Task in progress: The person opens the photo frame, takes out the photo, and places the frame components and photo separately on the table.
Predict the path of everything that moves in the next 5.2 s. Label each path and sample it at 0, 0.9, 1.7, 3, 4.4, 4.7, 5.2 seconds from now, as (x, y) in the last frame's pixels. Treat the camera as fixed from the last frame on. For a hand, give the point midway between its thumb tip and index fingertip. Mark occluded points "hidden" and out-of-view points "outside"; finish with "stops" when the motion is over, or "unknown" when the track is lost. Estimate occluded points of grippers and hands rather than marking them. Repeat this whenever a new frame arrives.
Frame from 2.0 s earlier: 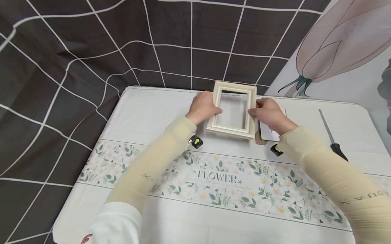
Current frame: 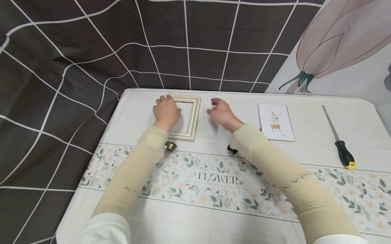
clear plastic pane: hidden hidden hidden (241, 122) (211, 121) (209, 121) hidden
left hand: (177, 103) (259, 105) unknown
right hand: (213, 105) (280, 107) (288, 118) unknown

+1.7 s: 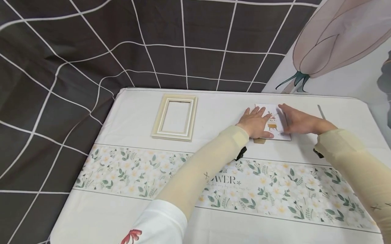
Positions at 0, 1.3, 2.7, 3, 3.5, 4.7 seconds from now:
brown backing board with stand: (260, 140) (260, 140) (260, 140) (260, 140) (260, 140) (282, 124)
clear plastic pane: hidden (238, 122) (208, 121) (206, 120) hidden hidden

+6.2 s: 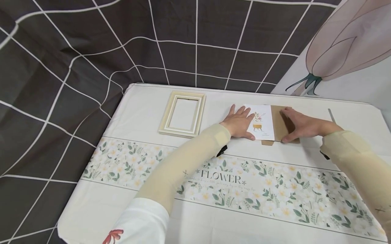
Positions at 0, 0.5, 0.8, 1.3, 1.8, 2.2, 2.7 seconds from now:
right hand: (285, 124) (280, 124) (276, 124) (278, 126) (283, 126) (287, 127) unknown

